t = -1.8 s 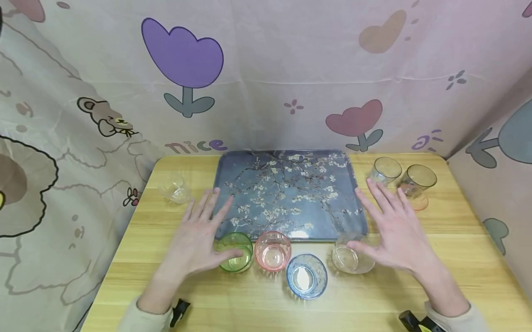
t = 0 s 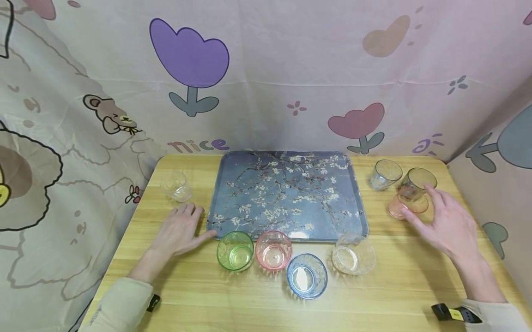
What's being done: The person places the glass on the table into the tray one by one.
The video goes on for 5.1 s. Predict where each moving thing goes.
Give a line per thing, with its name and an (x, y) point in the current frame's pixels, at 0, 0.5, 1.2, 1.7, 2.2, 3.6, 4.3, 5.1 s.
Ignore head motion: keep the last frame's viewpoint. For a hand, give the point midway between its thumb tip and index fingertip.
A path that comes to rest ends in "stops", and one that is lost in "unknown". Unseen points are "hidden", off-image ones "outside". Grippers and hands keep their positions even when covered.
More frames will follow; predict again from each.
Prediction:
pink glass tumbler: (407, 205) (407, 205) (407, 205) (407, 203) (408, 203) (399, 196) (374, 177) (347, 164)
right hand: (414, 198) (417, 204) (412, 205) (407, 204) (406, 204) (395, 198) (369, 177) (344, 164)

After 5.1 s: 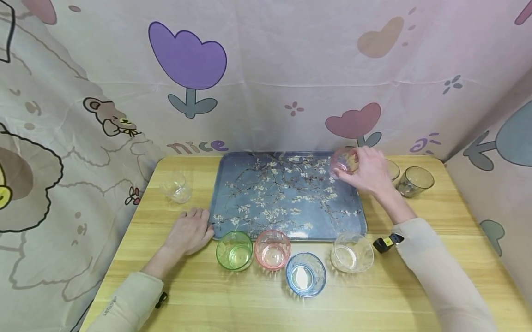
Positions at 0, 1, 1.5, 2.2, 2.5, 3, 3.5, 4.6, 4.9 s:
right hand: (341, 164) (333, 162) (332, 161) (331, 159) (334, 157) (346, 151) (364, 150) (378, 167) (377, 168)

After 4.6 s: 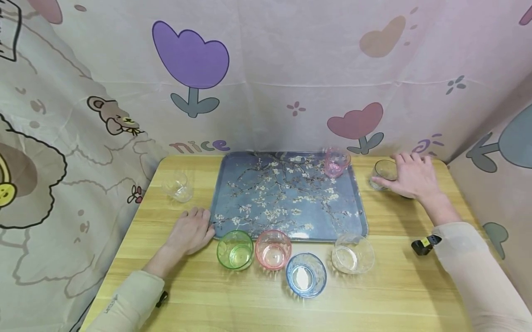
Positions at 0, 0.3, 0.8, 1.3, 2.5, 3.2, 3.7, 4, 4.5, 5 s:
light blue glass tumbler: (383, 174) (383, 174) (382, 174) (383, 173) (379, 169) (371, 165) (354, 162) (341, 161) (329, 159) (317, 158)
right hand: (381, 167) (379, 169) (379, 170) (378, 171) (374, 167) (367, 165) (348, 161) (335, 160) (323, 158) (310, 156)

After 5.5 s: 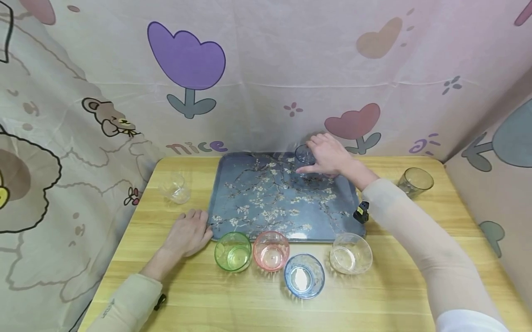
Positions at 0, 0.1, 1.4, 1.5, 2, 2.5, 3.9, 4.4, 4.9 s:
right hand: (299, 159) (298, 160) (295, 160) (294, 160) (294, 157) (298, 153) (366, 158) (395, 157) (412, 166)

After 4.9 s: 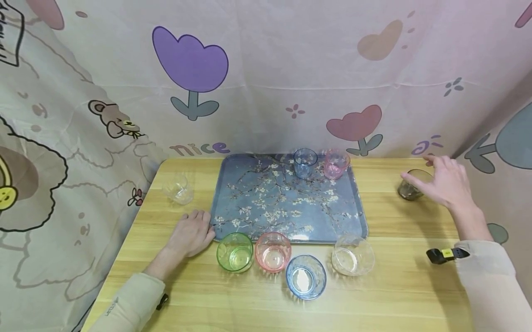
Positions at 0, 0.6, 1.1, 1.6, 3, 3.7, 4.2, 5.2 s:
smoky gray glass tumbler: (415, 184) (415, 184) (415, 184) (414, 184) (413, 178) (398, 168) (383, 162) (341, 155)
right hand: (414, 167) (415, 175) (412, 177) (411, 180) (409, 176) (393, 167) (378, 164) (334, 154)

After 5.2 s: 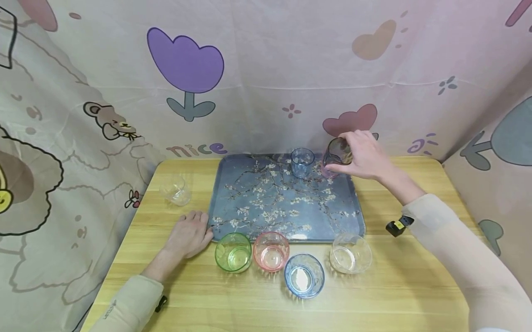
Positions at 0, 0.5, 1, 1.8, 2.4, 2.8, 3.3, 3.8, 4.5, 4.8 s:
smoky gray glass tumbler: (338, 154) (317, 153) (295, 153) (272, 159) (268, 161) stops
right hand: (331, 153) (308, 152) (285, 152) (264, 160) (260, 161) (258, 162) (258, 164) (260, 164) (260, 158) (259, 152)

